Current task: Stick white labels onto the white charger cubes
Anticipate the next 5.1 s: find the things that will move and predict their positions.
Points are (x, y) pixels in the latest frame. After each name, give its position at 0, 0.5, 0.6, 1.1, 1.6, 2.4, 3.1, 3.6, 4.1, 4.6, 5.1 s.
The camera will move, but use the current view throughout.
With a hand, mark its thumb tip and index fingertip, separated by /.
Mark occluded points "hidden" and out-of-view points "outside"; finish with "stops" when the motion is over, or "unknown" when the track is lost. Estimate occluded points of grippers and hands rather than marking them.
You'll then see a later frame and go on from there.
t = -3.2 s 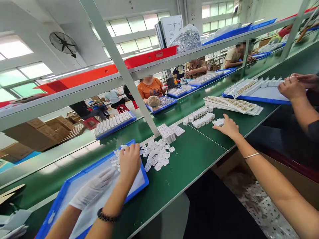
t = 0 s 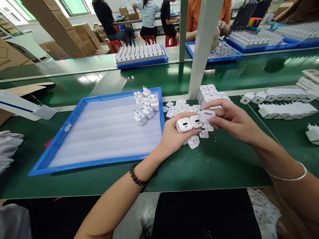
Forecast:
pair of white charger cubes: (190, 123) (193, 126) (193, 126) (194, 127) (195, 128) (194, 128) (196, 132) (182, 117) (189, 122) (193, 126) (192, 130)
white label: (207, 116) (201, 124) (201, 125) (200, 125) (201, 126) (201, 126) (203, 132) (189, 115) (195, 120) (198, 125) hidden
white label: hidden hidden hidden hidden hidden hidden hidden (203, 133) (203, 124) (205, 118) (194, 130)
left hand: (204, 132)/(198, 117) (205, 135)/(200, 120) (205, 135)/(200, 121) (204, 135)/(200, 121) (206, 136)/(202, 121) (206, 136)/(202, 121) (208, 141)/(206, 127) (197, 124)/(188, 111) (202, 131)/(196, 116) (203, 133)/(199, 119) (202, 132)/(201, 123)
right hand: (208, 118)/(202, 111) (202, 125)/(197, 120) (202, 125)/(197, 121) (201, 126)/(196, 123) (200, 129)/(204, 121) (193, 132)/(191, 125) (198, 123)/(189, 127) (205, 138)/(205, 131) (202, 130)/(207, 129) (204, 120)/(207, 126) (196, 131)/(202, 138)

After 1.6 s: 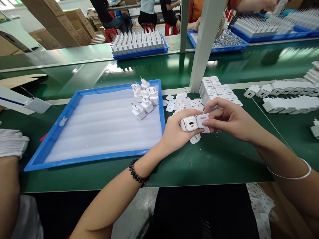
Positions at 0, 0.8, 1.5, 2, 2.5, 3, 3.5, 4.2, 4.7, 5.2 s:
pair of white charger cubes: (196, 123) (195, 123) (197, 127) (183, 111) (190, 116) (194, 120) (193, 124) (195, 126) stops
white label: (203, 120) (203, 120) (205, 127) (190, 108) (197, 114) (200, 119) hidden hidden hidden hidden
white label: hidden hidden hidden (204, 128) (205, 118) (207, 112) (196, 124) (196, 126) stops
left hand: (208, 131)/(204, 115) (208, 132)/(204, 115) (210, 136)/(208, 121) (198, 119)/(189, 105) (204, 126)/(198, 109) (204, 128)/(201, 113) (203, 127)/(202, 117) (202, 127)/(204, 120) stops
right hand: (202, 123)/(206, 115) (194, 127)/(192, 119) (200, 118)/(190, 122) (206, 133)/(206, 126) (203, 125)/(209, 124) (207, 114)/(209, 121) (197, 126)/(204, 133) (195, 129)/(205, 135) (194, 129)/(205, 135) (192, 129)/(206, 134)

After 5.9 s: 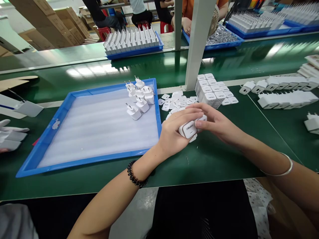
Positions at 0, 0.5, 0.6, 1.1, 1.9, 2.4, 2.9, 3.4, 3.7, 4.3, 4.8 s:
pair of white charger cubes: (193, 127) (195, 129) (195, 129) (194, 126) (195, 128) (133, 95) (142, 93) (138, 109) stops
pair of white charger cubes: (313, 123) (313, 123) (313, 123) (313, 123) (313, 123) (313, 123) (313, 123) (306, 117) (302, 120) (188, 115) (182, 115)
left hand: (206, 130)/(206, 118) (199, 131)/(207, 122) (198, 131)/(207, 123) (200, 130)/(205, 120) (205, 135)/(206, 118) (146, 108)/(143, 102) (143, 101)/(140, 92) (185, 119)/(187, 118) (201, 133)/(209, 123) (184, 123)/(190, 109) (192, 124)/(186, 112)
right hand: (192, 124)/(189, 111) (186, 128)/(189, 118) (185, 130)/(189, 119) (184, 136)/(187, 117) (189, 124)/(193, 122) (202, 97)/(197, 110) (195, 98)/(193, 100) (303, 105)/outside (299, 121)/(306, 120) (184, 120)/(182, 108) (191, 112)/(190, 111)

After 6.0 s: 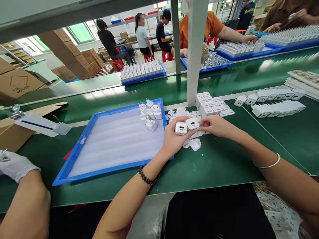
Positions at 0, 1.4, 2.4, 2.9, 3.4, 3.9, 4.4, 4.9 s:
pair of white charger cubes: (187, 126) (189, 128) (189, 128) (190, 128) (189, 128) (189, 128) (189, 129) (193, 134)
left hand: (197, 131)/(192, 120) (198, 131)/(192, 121) (198, 132)/(192, 121) (199, 132)/(193, 121) (198, 132)/(192, 121) (198, 132)/(191, 122) (200, 133)/(193, 121) (202, 138)/(199, 126)
right hand: (198, 129)/(204, 130) (194, 121)/(199, 124) (197, 121)/(200, 124) (197, 121)/(200, 125) (197, 122)/(201, 125) (196, 122)/(201, 125) (193, 125)/(191, 122) (190, 134)/(196, 129)

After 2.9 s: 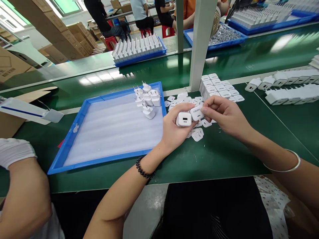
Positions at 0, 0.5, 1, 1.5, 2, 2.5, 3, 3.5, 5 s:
pair of white charger cubes: (190, 116) (190, 117) (190, 116) (190, 117) (194, 123) (191, 119) (189, 114) (189, 115) (194, 125)
white label: (198, 112) (198, 112) (197, 112) (197, 113) (201, 118) (199, 116) (195, 111) (195, 112) hidden
white label: hidden hidden hidden hidden hidden hidden hidden (204, 122) (194, 125)
left hand: (202, 121)/(196, 109) (202, 121)/(195, 109) (201, 121)/(194, 109) (204, 122)/(196, 109) (205, 128)/(203, 115) (206, 128)/(198, 113) (203, 121)/(193, 109) (198, 121)/(191, 110) (200, 123)/(201, 119)
right hand: (200, 109)/(204, 113) (200, 109)/(205, 113) (199, 110)/(205, 113) (196, 114)/(193, 109) (192, 124)/(198, 118) (198, 116)/(198, 116) (199, 108)/(202, 118) (203, 125)/(209, 121) (191, 131)/(204, 125)

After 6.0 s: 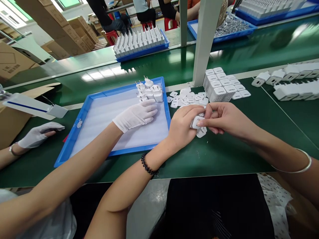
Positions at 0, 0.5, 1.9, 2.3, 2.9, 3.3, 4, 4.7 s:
pair of white charger cubes: (198, 122) (199, 122) (204, 123) (200, 120) (201, 119) (204, 123) (202, 122) (185, 108)
white label: (198, 122) (198, 123) (199, 127) (195, 122) (194, 120) (199, 126) (196, 123) (177, 108)
left hand: (203, 120)/(206, 114) (201, 119)/(207, 114) (207, 121)/(214, 117) (210, 124)/(209, 114) (210, 127)/(210, 114) (213, 127)/(215, 117) (210, 128)/(216, 116) (186, 112)/(182, 103)
right hand: (192, 126)/(211, 122) (192, 127)/(212, 123) (193, 120)/(194, 114) (196, 117)/(191, 112) (192, 126)/(191, 112) (194, 119)/(195, 114) (191, 120)/(193, 112) (203, 94)/(192, 97)

